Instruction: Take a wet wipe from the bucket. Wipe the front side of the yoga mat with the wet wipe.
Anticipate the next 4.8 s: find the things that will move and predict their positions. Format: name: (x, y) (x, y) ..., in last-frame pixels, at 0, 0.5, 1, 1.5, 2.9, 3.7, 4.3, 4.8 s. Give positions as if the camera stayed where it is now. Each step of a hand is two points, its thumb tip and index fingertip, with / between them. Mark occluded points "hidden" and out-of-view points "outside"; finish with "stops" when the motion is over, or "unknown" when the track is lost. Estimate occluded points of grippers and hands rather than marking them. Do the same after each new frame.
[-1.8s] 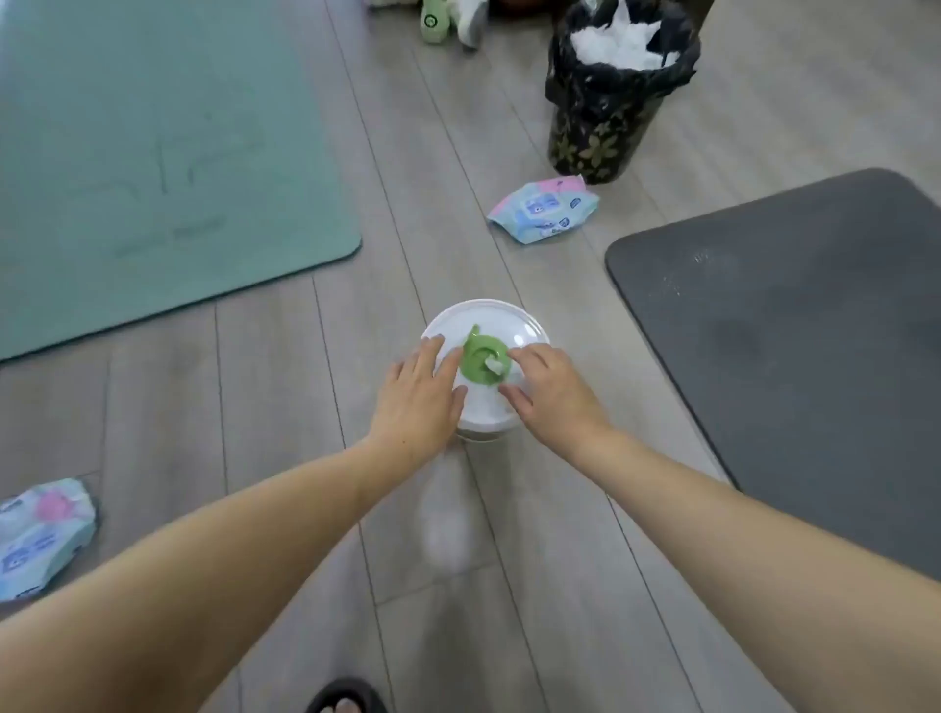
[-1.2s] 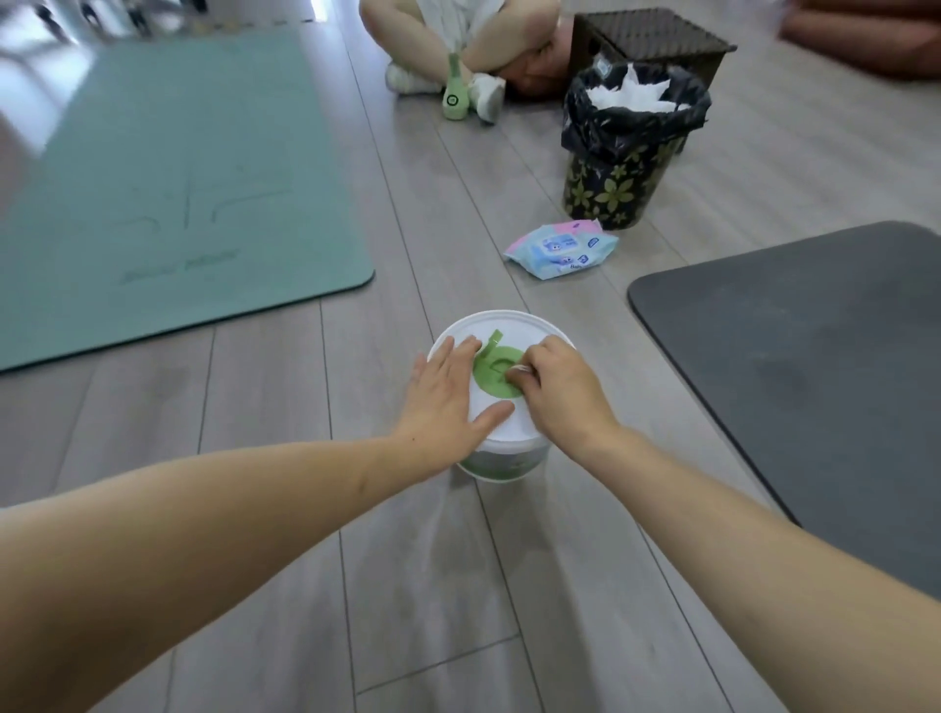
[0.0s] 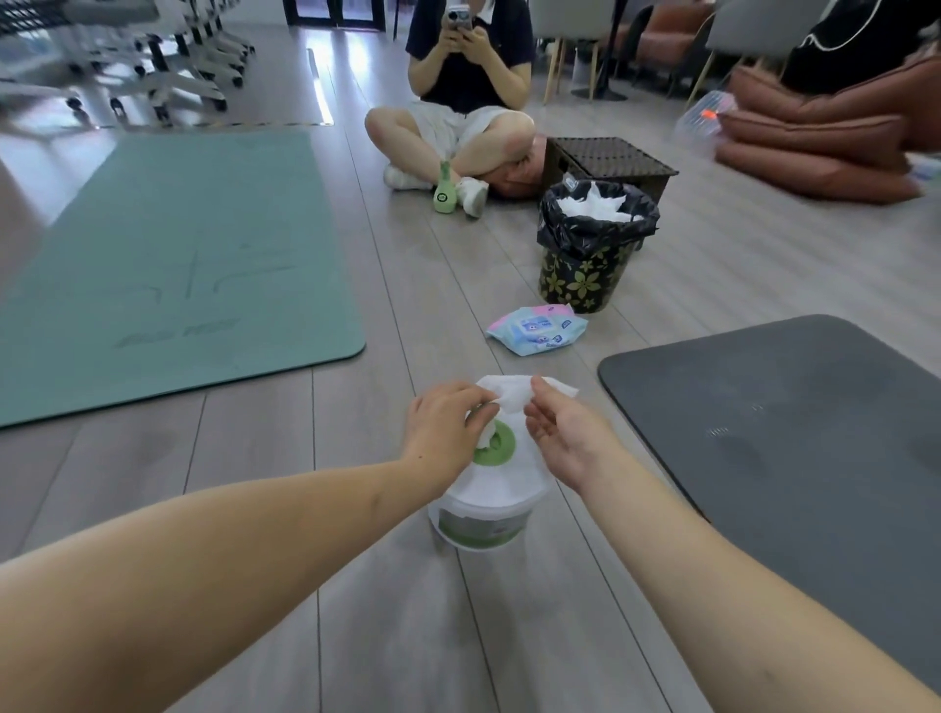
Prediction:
white wet wipe: (518, 391) (551, 414) (579, 422) (641, 404) hidden hidden hidden hidden
left hand: (491, 400)/(492, 392) (509, 445)/(509, 420) (503, 431)/(498, 440) (500, 432)/(495, 440) unknown
right hand: (530, 381)/(526, 392) (575, 403)/(570, 396) (586, 411)/(594, 410) (651, 381)/(657, 383) unknown

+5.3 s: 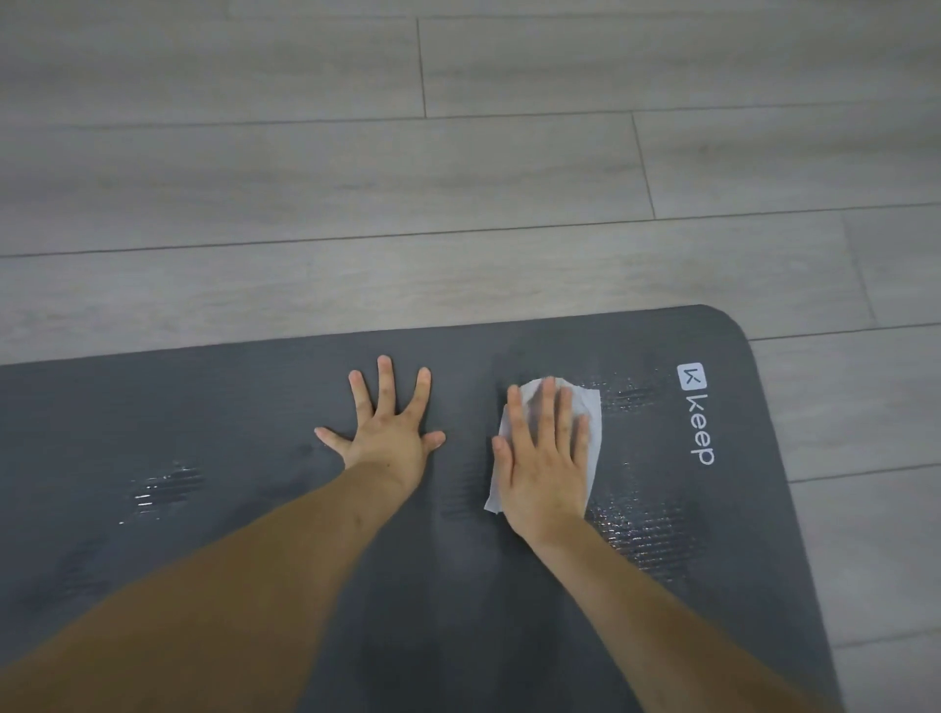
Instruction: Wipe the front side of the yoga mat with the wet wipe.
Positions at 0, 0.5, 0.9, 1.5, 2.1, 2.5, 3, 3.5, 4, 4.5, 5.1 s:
white wet wipe: (547, 442) (548, 442) (547, 445) (549, 446) (497, 408) (480, 392) (621, 365) (708, 361) (675, 348) (563, 389) (493, 419)
left hand: (439, 427)/(423, 369) (439, 428)/(422, 368) (439, 423)/(422, 370) (417, 492)/(406, 446) (414, 496)/(408, 447) (415, 499)/(410, 446) (417, 495)/(408, 448) (414, 497)/(405, 448) stops
right hand: (507, 436)/(525, 389) (507, 440)/(542, 395) (508, 442)/(530, 396) (514, 466)/(521, 418) (473, 424)/(475, 374) (452, 404)/(448, 359) (592, 368)/(604, 324) (676, 359)/(693, 322) (649, 348)/(657, 309) (545, 397)/(537, 354) (475, 436)/(459, 392)

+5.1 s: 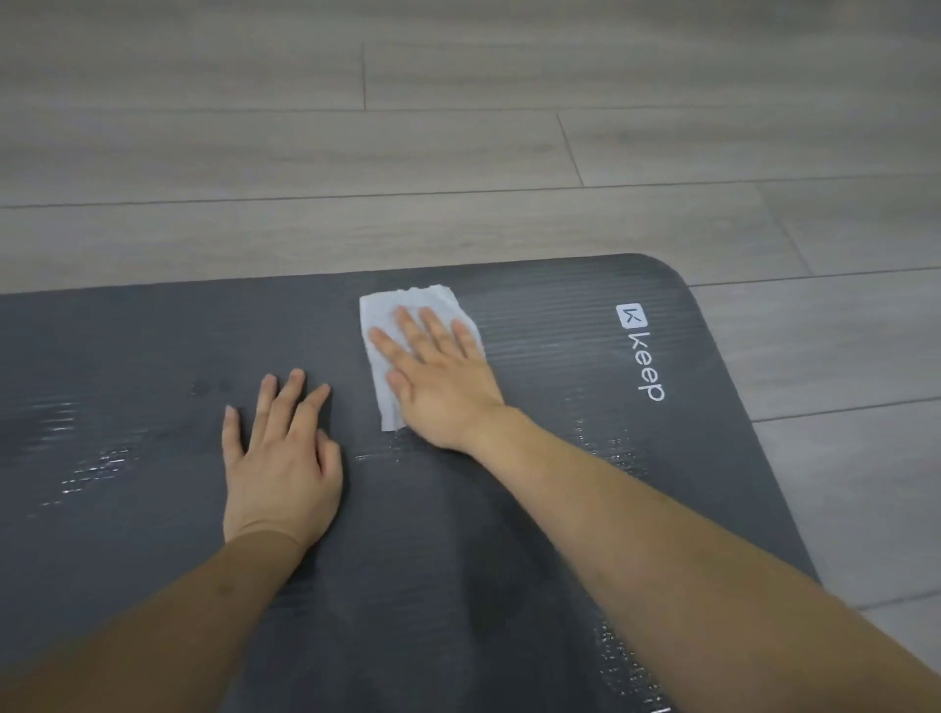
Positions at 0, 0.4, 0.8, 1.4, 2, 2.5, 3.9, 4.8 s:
white wet wipe: (419, 353) (426, 313) (536, 309) (480, 372) (574, 377) (680, 341) (622, 420) (378, 343)
left hand: (318, 434)/(316, 390) (312, 434)/(312, 386) (316, 434)/(310, 389) (317, 440)/(319, 397) (342, 471)/(329, 432) (347, 501)/(333, 456) (306, 553)/(299, 496) (291, 549)/(283, 494)
right hand: (397, 367)/(382, 324) (395, 319)/(395, 278) (499, 315)/(507, 277) (445, 381)/(456, 334) (540, 385)/(549, 341) (655, 347)/(662, 308) (580, 427)/(594, 381) (344, 357)/(335, 316)

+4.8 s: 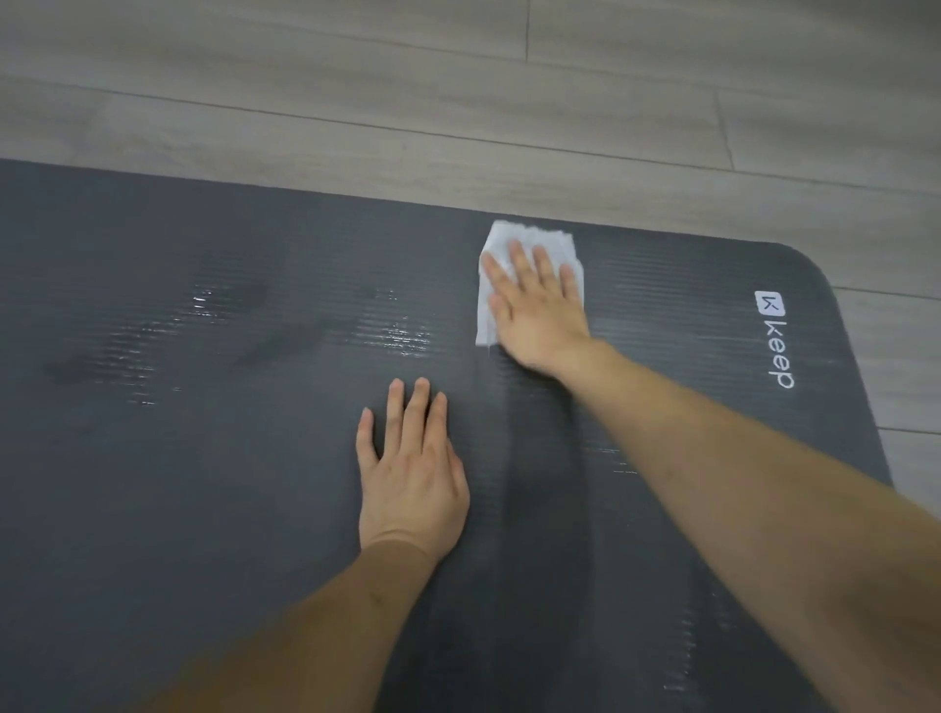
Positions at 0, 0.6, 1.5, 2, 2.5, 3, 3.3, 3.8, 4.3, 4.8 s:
white wet wipe: (529, 284) (574, 442) (653, 453) (626, 457) (800, 404) (668, 382) (843, 402) (771, 440) (647, 429) (617, 465)
left hand: (441, 445)/(431, 400) (445, 447)/(435, 401) (458, 447)/(437, 400) (459, 444)/(435, 396) (460, 441)/(435, 394) (458, 440)/(435, 393) (465, 444)/(435, 395) (452, 443)/(432, 396) stops
right hand: (498, 291)/(493, 252) (551, 454)/(540, 401) (612, 453)/(630, 406) (578, 456)/(592, 407) (745, 401)/(768, 360) (640, 387)/(649, 334) (798, 397)/(842, 366) (720, 437)/(771, 391) (618, 434)/(640, 380) (584, 472)/(612, 415)

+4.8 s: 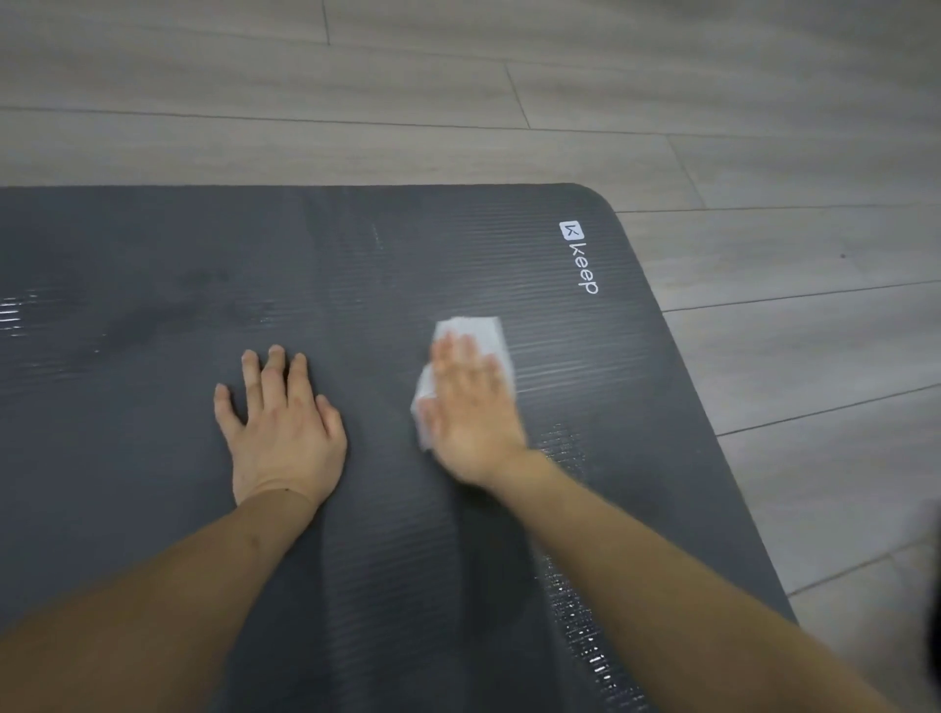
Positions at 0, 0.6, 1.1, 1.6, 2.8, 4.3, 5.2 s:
white wet wipe: (465, 379) (451, 398) (372, 292) (596, 401) (667, 382) (600, 459) (482, 549)
left hand: (315, 396)/(289, 358) (275, 408)/(260, 363) (279, 410)/(269, 363) (337, 482)/(319, 432) (340, 483)/(314, 438) (330, 563)/(288, 505) (341, 578)/(318, 514)
right hand: (436, 391)/(455, 341) (419, 410)/(435, 357) (341, 307)/(346, 263) (571, 408)/(586, 365) (644, 383)/(657, 346) (562, 460)/(587, 417) (442, 585)/(441, 515)

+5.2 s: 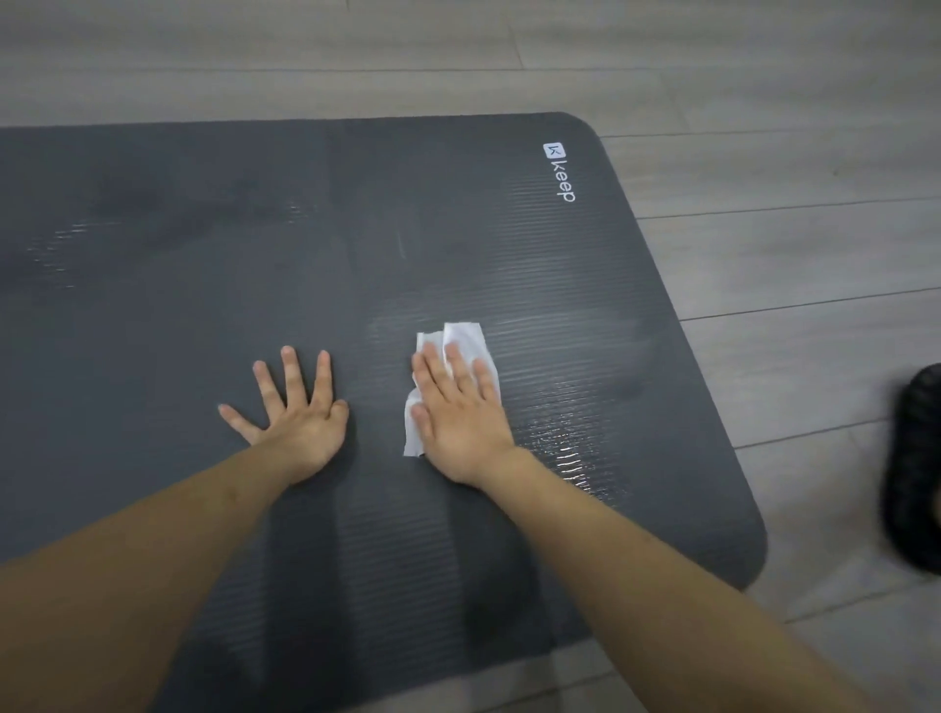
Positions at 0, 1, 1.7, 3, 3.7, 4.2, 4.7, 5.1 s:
white wet wipe: (451, 384) (641, 304) (479, 410) (410, 423) (536, 399) (488, 434) (492, 443) (690, 405)
left hand: (341, 401)/(324, 355) (342, 403)/(324, 358) (341, 409)/(322, 362) (283, 437)/(283, 394) (291, 441)/(287, 399) (296, 439)/(288, 402) (331, 448)/(315, 407) (333, 451)/(318, 409)
right hand: (418, 404)/(420, 358) (617, 305)/(639, 277) (455, 427)/(455, 378) (386, 440)/(379, 389) (512, 411)/(519, 361) (462, 451)/(462, 399) (464, 458)/(466, 405) (669, 406)/(693, 371)

